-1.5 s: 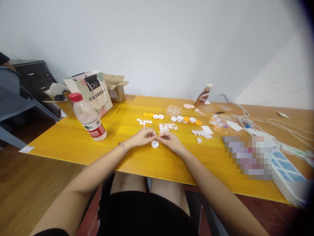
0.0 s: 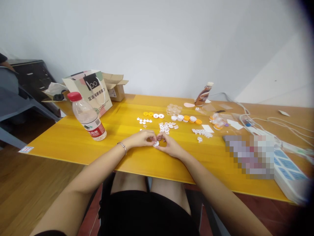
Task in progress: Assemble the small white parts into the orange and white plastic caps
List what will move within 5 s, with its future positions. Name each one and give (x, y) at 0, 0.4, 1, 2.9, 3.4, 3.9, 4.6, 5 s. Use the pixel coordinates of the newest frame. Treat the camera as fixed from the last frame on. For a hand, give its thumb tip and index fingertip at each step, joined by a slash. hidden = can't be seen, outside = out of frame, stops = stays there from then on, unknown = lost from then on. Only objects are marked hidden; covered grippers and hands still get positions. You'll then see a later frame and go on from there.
white round plastic cap: (156, 144) (157, 143) (156, 141) (156, 140) (157, 140) (158, 136) (159, 132) (160, 131)
left hand: (156, 144)/(156, 143) (155, 143)/(156, 142) (152, 142)/(156, 142) (155, 141)/(154, 141) (157, 140)/(156, 139) (157, 136)/(156, 136) (146, 131)/(148, 132) (138, 129)/(139, 130)
right hand: (156, 146)/(157, 139) (157, 145)/(157, 138) (158, 143)/(155, 141) (157, 144)/(153, 143) (158, 143)/(155, 143) (158, 136)/(159, 134) (160, 134)/(161, 131) (161, 134)/(162, 130)

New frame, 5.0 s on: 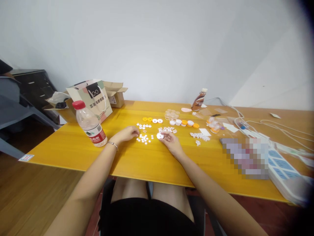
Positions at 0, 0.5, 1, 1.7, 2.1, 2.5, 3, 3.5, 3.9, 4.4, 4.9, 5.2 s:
left hand: (138, 135)/(139, 135) (140, 136)/(141, 136) (141, 136)/(140, 136) (143, 134)/(144, 134) (154, 140)/(153, 140) (155, 142)/(153, 142) (147, 132)/(148, 132) (139, 139)/(139, 137) (137, 139)/(138, 138) (145, 136)/(146, 137) (153, 136)/(153, 134) (155, 137)/(156, 137)

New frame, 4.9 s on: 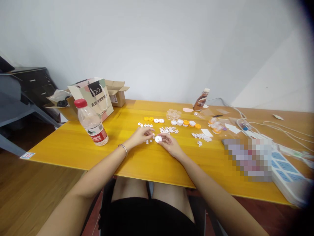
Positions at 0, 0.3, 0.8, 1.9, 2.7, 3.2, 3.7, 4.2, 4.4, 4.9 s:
orange round plastic cap: (186, 122) (186, 122) (186, 122) (186, 122) (186, 122) (188, 122) (175, 122) (157, 122) (157, 124) (163, 134)
left hand: (154, 136)/(154, 134) (156, 137)/(157, 137) (158, 138)/(158, 139) (158, 139)/(157, 137) (156, 128)/(155, 128) (183, 128)/(185, 128) unknown

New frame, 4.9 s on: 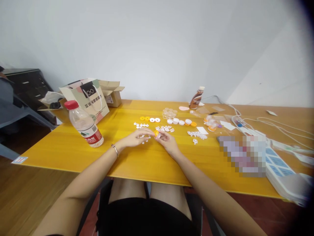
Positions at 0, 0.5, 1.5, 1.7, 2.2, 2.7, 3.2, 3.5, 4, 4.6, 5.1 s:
orange round plastic cap: (156, 133) (156, 136) (153, 138) (153, 138) (153, 138) (154, 137) (152, 137) (154, 142) (158, 149) stops
left hand: (149, 138)/(156, 136) (150, 140)/(157, 140) (153, 143)/(156, 136) (152, 141)/(155, 136) (151, 141)/(156, 135) (153, 139)/(154, 136) (153, 142)/(154, 136) (154, 146)/(157, 142) (158, 153)/(163, 147) (154, 142)/(160, 139) (157, 143)/(163, 140)
right hand: (156, 138)/(157, 132) (155, 140)/(156, 132) (154, 143)/(155, 136) (154, 142)/(156, 136) (155, 142)/(157, 136) (157, 139)/(152, 139) (155, 140)/(153, 141) (172, 128)/(172, 127) (179, 133)/(181, 129) (177, 132)/(173, 129) (172, 129)/(172, 126)

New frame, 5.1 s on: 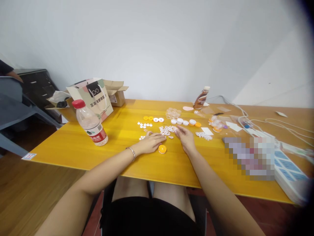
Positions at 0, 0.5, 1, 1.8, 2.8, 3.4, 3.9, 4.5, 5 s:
left hand: (161, 143)/(167, 140) (160, 140)/(163, 140) (159, 134)/(161, 133) (159, 136)/(158, 133) (159, 138)/(164, 135) (159, 137)/(163, 134) (161, 137)/(160, 135) (160, 137)/(159, 137) (160, 136)/(163, 131)
right hand: (176, 129)/(176, 126) (168, 132)/(170, 133) (163, 137)/(162, 135) (163, 137)/(164, 134) (161, 140)/(161, 136) (161, 139)/(162, 136) (161, 138)/(163, 137) (161, 139)/(163, 138) (164, 137)/(167, 133)

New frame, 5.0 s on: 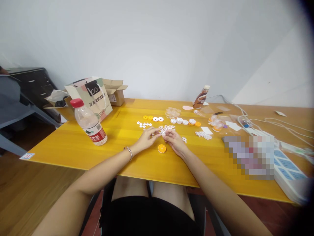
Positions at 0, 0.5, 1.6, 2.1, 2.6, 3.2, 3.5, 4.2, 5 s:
right hand: (164, 136)/(166, 133) (166, 133)/(168, 130) (163, 136)/(163, 133) (162, 136)/(161, 135) (162, 137)/(161, 135) (162, 138)/(161, 135) (160, 139)/(160, 136) (161, 137)/(162, 135) (161, 138)/(163, 136)

